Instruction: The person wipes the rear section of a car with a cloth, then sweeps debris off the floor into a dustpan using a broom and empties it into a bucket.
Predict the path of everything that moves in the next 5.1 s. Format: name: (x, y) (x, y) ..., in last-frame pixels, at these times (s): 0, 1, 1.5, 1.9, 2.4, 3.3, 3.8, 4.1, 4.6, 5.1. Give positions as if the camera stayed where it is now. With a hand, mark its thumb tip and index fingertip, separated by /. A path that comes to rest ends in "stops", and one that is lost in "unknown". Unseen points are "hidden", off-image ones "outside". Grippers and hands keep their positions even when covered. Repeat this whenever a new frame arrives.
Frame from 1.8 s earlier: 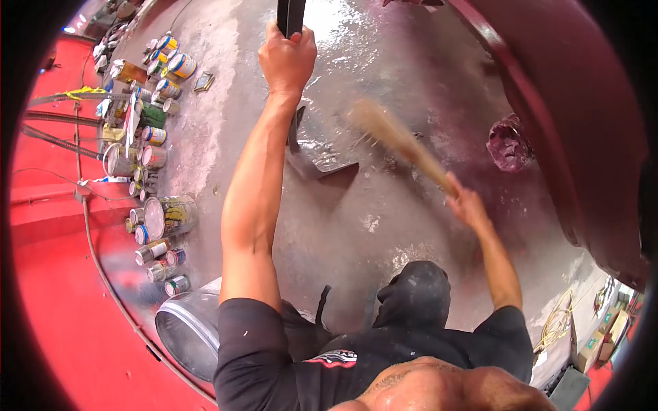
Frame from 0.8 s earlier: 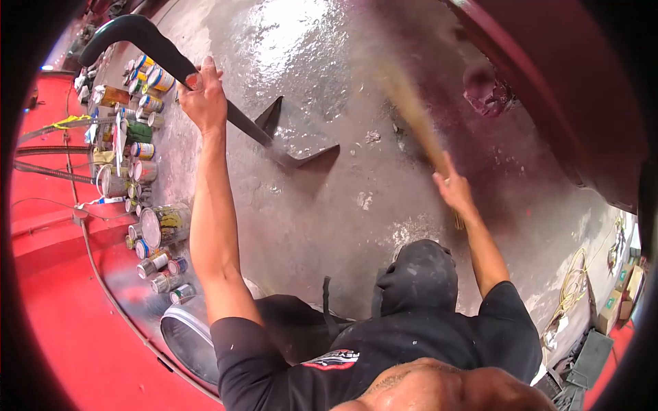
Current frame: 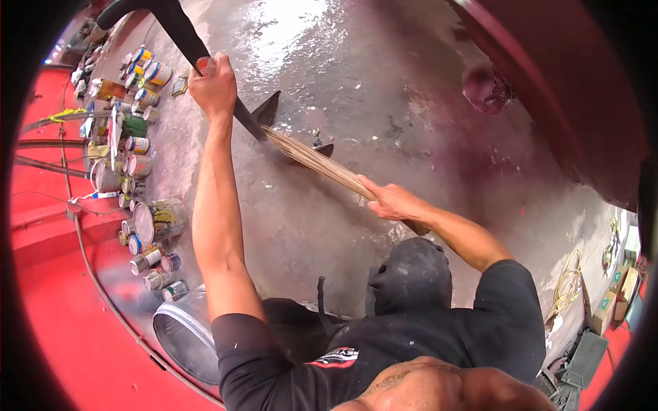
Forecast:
gray long-handled dustpan: (273, 142) (293, 157) (211, 268) (190, 344) (192, 329) (186, 335) (168, 351) (219, 226) (287, 210) (280, 209)
brown stick broom: (334, 172) (383, 163) (396, 141) (324, 150) (317, 163) (343, 160) (374, 142) (405, 103) (369, 164) (377, 133)
left hand: (216, 54)/(220, 70) (154, 173)/(160, 182) (119, 388)/(132, 387) outside outside outside unknown
right hand: (375, 202)/(365, 172) (422, 228)/(420, 197) (422, 200)/(427, 171) (371, 196)/(368, 165) (362, 204)/(357, 175) (368, 205)/(371, 176) (393, 187)/(402, 161) (409, 135)/(421, 115) (404, 206)/(397, 181) (430, 169)/(418, 144)

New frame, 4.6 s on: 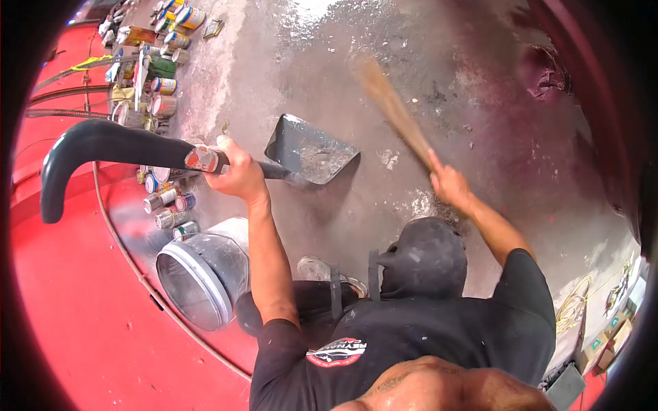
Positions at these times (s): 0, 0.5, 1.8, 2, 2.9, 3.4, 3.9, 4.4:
gray long-handled dustpan: (306, 157) (299, 156) (322, 142) (330, 141) (324, 136) (315, 130) (296, 147) (263, 184)
brown stick broom: (405, 125) (418, 94) (517, 160) (421, 147) (427, 112) (422, 82) (377, 151) (347, 71)
left hand: (218, 139)/(222, 145) (210, 148)/(212, 155) (214, 144)/(211, 156) (220, 139)/(213, 151) (216, 146)/(219, 161) (216, 145)/(218, 152) (209, 158)/(206, 168) (211, 216)/(204, 226)
right hand: (434, 178)/(432, 150) (469, 144)/(462, 114) (491, 191)/(515, 178) (434, 216)/(442, 183) (468, 167)/(466, 135) (448, 132)/(447, 102) (451, 182)/(425, 148) (394, 94)/(376, 72)

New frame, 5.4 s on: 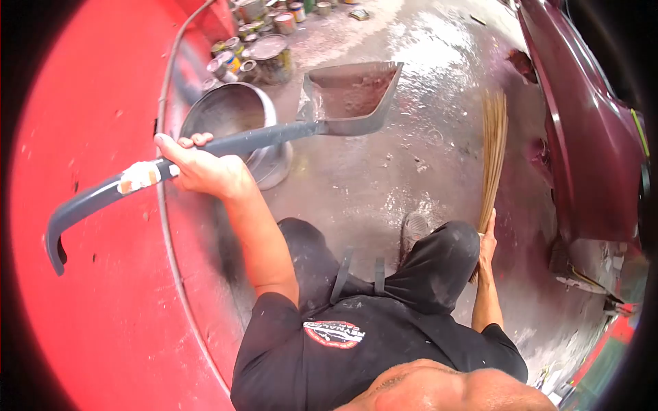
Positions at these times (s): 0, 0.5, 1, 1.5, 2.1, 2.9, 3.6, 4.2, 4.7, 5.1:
gray long-handled dustpan: (344, 103) (195, 136) (225, 119) (295, 145) (357, 212) (351, 214) (347, 211) (352, 209) (348, 205) (348, 205)
brown stick broom: (491, 175) (474, 169) (454, 179) (473, 160) (458, 214) (467, 182) (391, 239) (449, 155) (378, 219) (374, 123)
left hand: (158, 136)/(174, 143) (113, 245)/(124, 234) (131, 266)/(142, 240) (172, 328)/(176, 321) (292, 216)/(287, 215) (286, 212)/(280, 215) (285, 210)/(278, 213) (290, 208)/(284, 212) stops
right hand: (474, 234)/(492, 210) (467, 234)/(486, 212) (463, 231)/(472, 206) (464, 185)/(477, 177) (447, 249)/(459, 235) (472, 218)/(478, 199) (438, 257)/(423, 242) (445, 177)/(453, 161) (423, 242)/(409, 224) (410, 154)/(399, 133)

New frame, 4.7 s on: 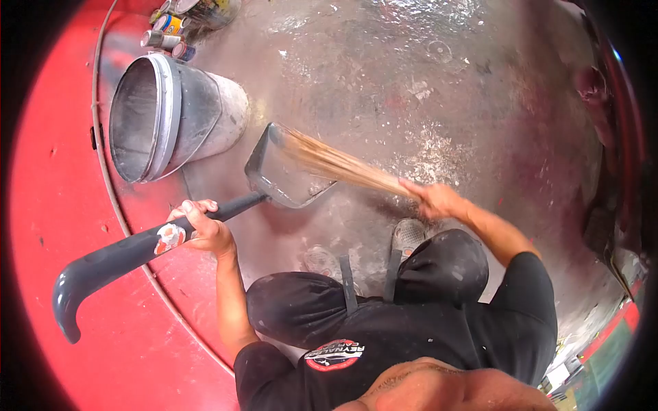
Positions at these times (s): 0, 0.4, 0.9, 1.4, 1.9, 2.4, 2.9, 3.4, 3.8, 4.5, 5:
gray long-handled dustpan: (282, 173) (276, 177) (274, 173) (299, 172) (303, 182) (310, 182) (295, 187) (266, 203) (253, 212) (271, 211) (273, 210)
brown stick broom: (358, 172) (330, 37) (349, 143) (502, 92) (356, 182) (523, 225) (375, 192) (454, 116) (324, 205) (400, 189) (448, 131)
left hand: (186, 203)/(185, 212) (187, 200)/(181, 210) (187, 200)/(182, 210) (186, 207)/(185, 214) (190, 201)/(188, 212) (190, 208)/(190, 212) (189, 202)/(188, 209) (165, 234)/(165, 239) (174, 229)/(174, 237) (182, 251)/(182, 255) (182, 248)/(183, 256)
right hand: (426, 202)/(404, 176) (394, 73)/(372, 45) (420, 172)/(394, 144) (499, 137)/(511, 114) (412, 221)/(396, 192) (492, 230)/(512, 226) (417, 237)/(413, 212) (460, 175)/(470, 142) (389, 224)/(364, 205) (448, 248)/(456, 222) (491, 197)/(488, 168)

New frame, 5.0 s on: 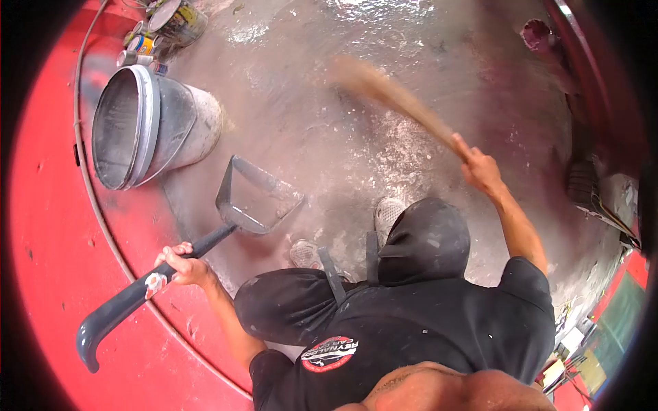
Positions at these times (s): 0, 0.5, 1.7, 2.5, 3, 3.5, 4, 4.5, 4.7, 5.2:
gray long-handled dustpan: (253, 200) (256, 194) (243, 204) (255, 197) (265, 197) (263, 193) (254, 188) (246, 188) (244, 197) (240, 202)
brown stick broom: (413, 108) (382, 55) (308, 196) (338, 182) (511, 152) (344, 131) (418, 19) (305, 111) (314, 179) (326, 165)
right hand: (466, 165)/(458, 136) (408, 99)/(408, 72) (379, 211)/(351, 193) (411, 208)/(387, 184) (491, 148)/(508, 150) (398, 161)/(376, 137) (411, 38)/(424, 23) (366, 127)/(342, 111) (387, 189)/(359, 169) (385, 189)/(365, 165)

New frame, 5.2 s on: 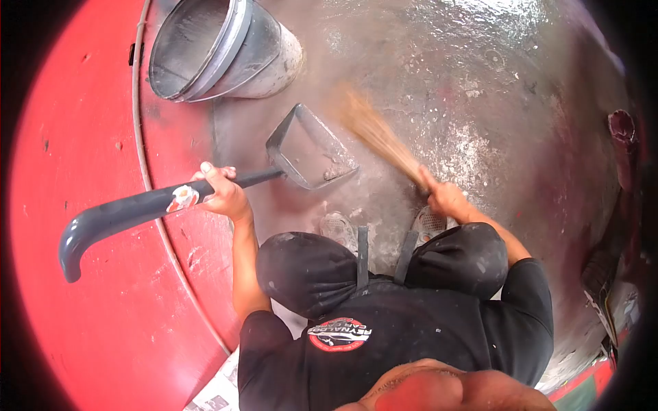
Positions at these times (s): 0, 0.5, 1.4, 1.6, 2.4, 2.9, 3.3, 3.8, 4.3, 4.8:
gray long-handled dustpan: (305, 152) (307, 158) (299, 128) (254, 1) (176, 34) (172, 21) outside (467, 109) (465, 134) (418, 102)
brown stick broom: (391, 149) (461, 112) (518, 156) (502, 145) (477, 123) (476, 128) (477, 130) (548, 253) (447, 159) (548, 161)
left hand: (204, 165)/(203, 174) (206, 166)/(203, 171) (63, 222)/(82, 223) unknown
right hand: (436, 194)/(427, 164) (476, 187)/(478, 151) (488, 208)/(510, 189) (481, 204)/(502, 183) (470, 195)/(490, 166) (469, 194)/(488, 166) (470, 196)/(490, 171) (530, 243)/(543, 250) (461, 229)/(470, 202) (528, 171)/(546, 162)

